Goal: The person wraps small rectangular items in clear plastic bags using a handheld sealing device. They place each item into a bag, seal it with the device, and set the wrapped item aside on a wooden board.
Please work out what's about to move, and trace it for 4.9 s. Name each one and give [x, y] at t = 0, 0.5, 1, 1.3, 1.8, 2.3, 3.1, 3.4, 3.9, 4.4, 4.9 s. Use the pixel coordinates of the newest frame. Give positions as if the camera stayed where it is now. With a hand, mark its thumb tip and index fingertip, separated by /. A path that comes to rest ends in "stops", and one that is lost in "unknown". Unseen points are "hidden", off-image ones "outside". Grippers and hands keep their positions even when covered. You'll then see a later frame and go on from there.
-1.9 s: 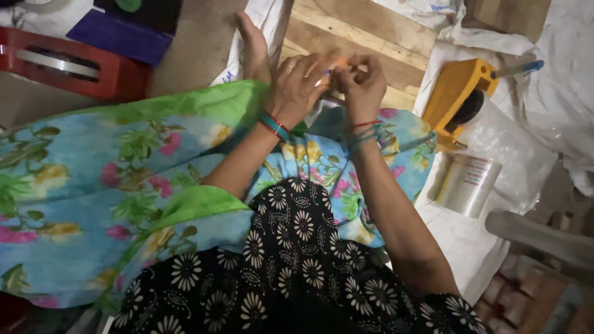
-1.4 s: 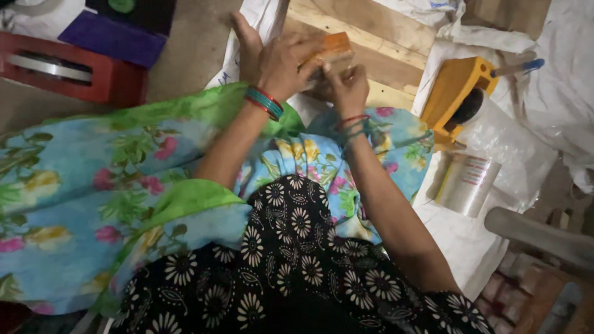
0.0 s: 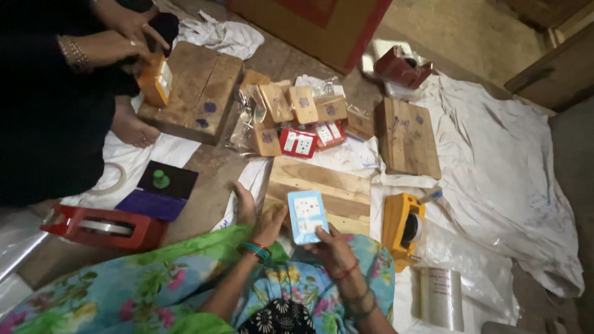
blue-faced wooden switch box in clear plastic: [307, 217] [347, 44] hidden hidden hidden hidden hidden hidden hidden hidden hidden
red-faced wooden switch box in clear plastic: [298, 143] [298, 143] [298, 143] [298, 143] [307, 138] [324, 149] [296, 229] [295, 236] [298, 238] [287, 210] [295, 218]
left hand: [285, 209]/[282, 205] [272, 221]/[250, 189] [272, 216]/[247, 185] [273, 213]/[246, 180] [278, 216]/[254, 185] [277, 215]/[255, 185] [280, 203]/[286, 204] [278, 202]/[284, 207] [279, 201]/[283, 209] [302, 231]/[289, 196] [291, 222]/[279, 183]
right hand: [317, 228]/[312, 222] [361, 77]/[357, 81] [317, 129]/[310, 127] [334, 170]/[330, 167] [311, 136]/[316, 123] [335, 145]/[342, 139] [320, 207]/[312, 208] [320, 211]/[318, 215] [325, 207]/[325, 221] [317, 216]/[315, 218] [309, 228]/[309, 202]

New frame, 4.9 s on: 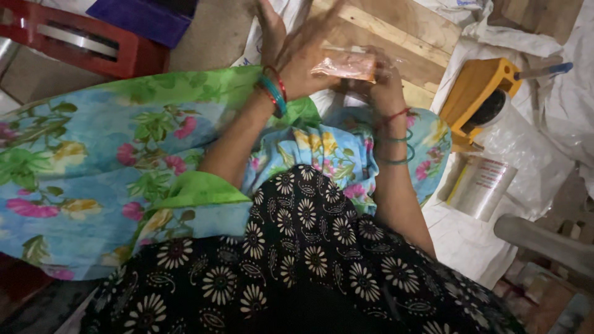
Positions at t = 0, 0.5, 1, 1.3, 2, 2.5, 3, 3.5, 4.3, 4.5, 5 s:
red-faced wooden switch box in clear plastic: [346, 69] [345, 68] [343, 66] [343, 62] [342, 58] [340, 59] [337, 55] [332, 55] [330, 47] [327, 44] [330, 54]
left hand: [336, 74]/[335, 5] [346, 44]/[336, 36] [343, 59]/[357, 43] [340, 69]/[342, 46] [347, 60]/[350, 52] [336, 32]/outside outside [309, 93]/[319, 52] [322, 52]/[324, 47] [326, 45]/outside [327, 52]/[339, 37]
right hand: [350, 87]/[360, 52] [349, 89]/[357, 56] [345, 77]/[356, 54] [344, 81]/[357, 49] [350, 83]/[374, 51] [344, 83]/[342, 48] [348, 88]/[339, 47] [351, 88]/[337, 50] [345, 41]/[343, 30] [345, 40]/[344, 22] [351, 55]/[345, 48]

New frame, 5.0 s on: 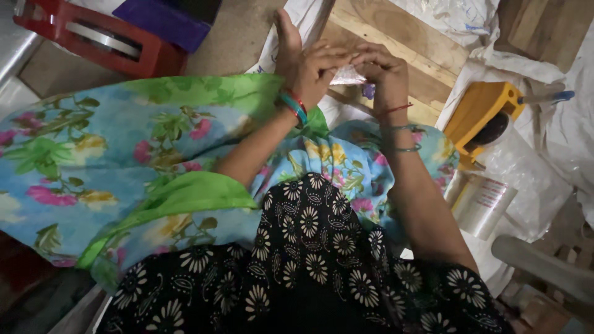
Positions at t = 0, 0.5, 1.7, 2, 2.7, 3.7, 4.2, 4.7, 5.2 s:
red-faced wooden switch box in clear plastic: [345, 71] [345, 69] [342, 64] [343, 66] [347, 63] [361, 62] [360, 59] [357, 65] [354, 64]
left hand: [339, 67]/[352, 54] [340, 75]/[347, 60] [332, 54]/[340, 49] [341, 57]/[340, 48] [346, 67]/[351, 52] [347, 71]/[348, 74] [347, 66]/[347, 70] [349, 77]/[348, 76] [347, 77]/[356, 67]
right hand: [362, 71]/[357, 64] [357, 101]/[347, 75] [357, 54]/[358, 57] [356, 59]/[356, 60] [368, 62]/[365, 63] [494, 147]/[491, 150] [449, 175]/[447, 170] [411, 82]/[408, 78] [365, 79]/[382, 77]

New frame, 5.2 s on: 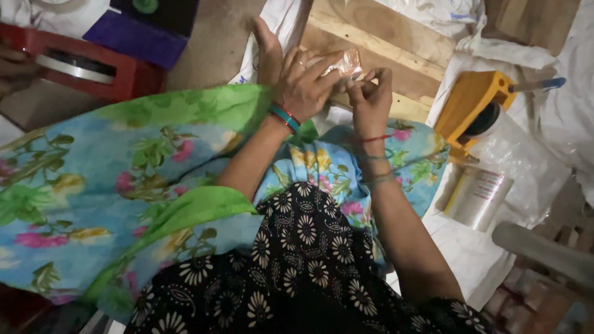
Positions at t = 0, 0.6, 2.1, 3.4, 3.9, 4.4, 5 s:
red-faced wooden switch box in clear plastic: [336, 67] [335, 80] [324, 73] [332, 78] [340, 84] [332, 78] [336, 75]
left hand: [330, 81]/[338, 71] [321, 99]/[333, 69] [312, 89]/[278, 47] [328, 95]/[319, 60] [327, 101]/[338, 75] [326, 91]/[331, 78] [321, 88]/[334, 72]
right hand: [349, 81]/[366, 77] [371, 96]/[380, 83] [435, 161]/[439, 160] [331, 104]/[340, 97] [504, 146]/[515, 145] [488, 151]/[483, 155] [457, 154]/[456, 149]

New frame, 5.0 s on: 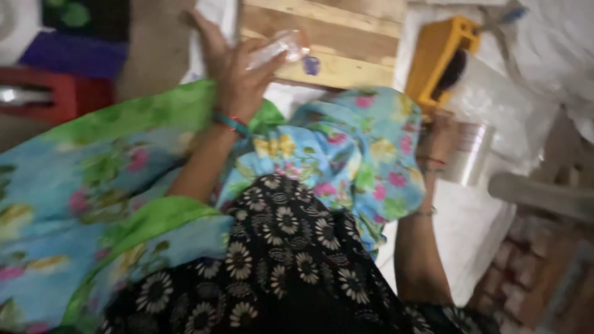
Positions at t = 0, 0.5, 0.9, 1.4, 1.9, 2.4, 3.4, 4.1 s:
red-faced wooden switch box in clear plastic: [280, 51] [276, 50] [283, 44] [264, 41] [277, 56] [277, 58] [284, 53] [271, 58]
left hand: [269, 68]/[276, 48] [272, 71]/[265, 29] [271, 62]/[276, 30] [262, 66]/[210, 1] [267, 50]/[242, 23] [253, 42]/[249, 34] [271, 70]/[269, 44] [254, 56]/[233, 21]
right hand: [429, 114]/[428, 109] [286, 46]/[292, 38] [290, 57]/[309, 57] [306, 63]/[322, 49] [278, 83]/[287, 51] [273, 86]/[282, 52] [453, 96]/[448, 97] [433, 110]/[429, 112]

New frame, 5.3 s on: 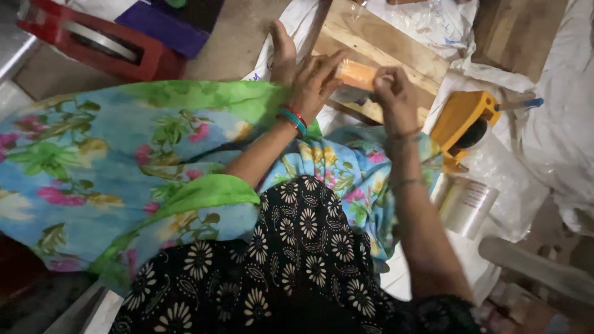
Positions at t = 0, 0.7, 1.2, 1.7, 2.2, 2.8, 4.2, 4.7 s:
red-faced wooden switch box in clear plastic: [354, 79] [354, 65] [359, 64] [363, 60] [365, 64] [368, 64] [361, 70] [358, 95]
left hand: [343, 81]/[343, 50] [348, 53]/[340, 31] [354, 105]/[362, 69] [356, 102]/[361, 66] [353, 102]/[367, 70] [358, 100]/[367, 59] [320, 84]/[337, 46] [301, 71]/[287, 19]
right hand: [376, 79]/[377, 77] [352, 100]/[373, 79] [411, 125]/[422, 107] [490, 163]/[490, 161] [469, 177]/[469, 178] [451, 129]/[448, 126] [354, 90]/[381, 76] [380, 98]/[376, 97]

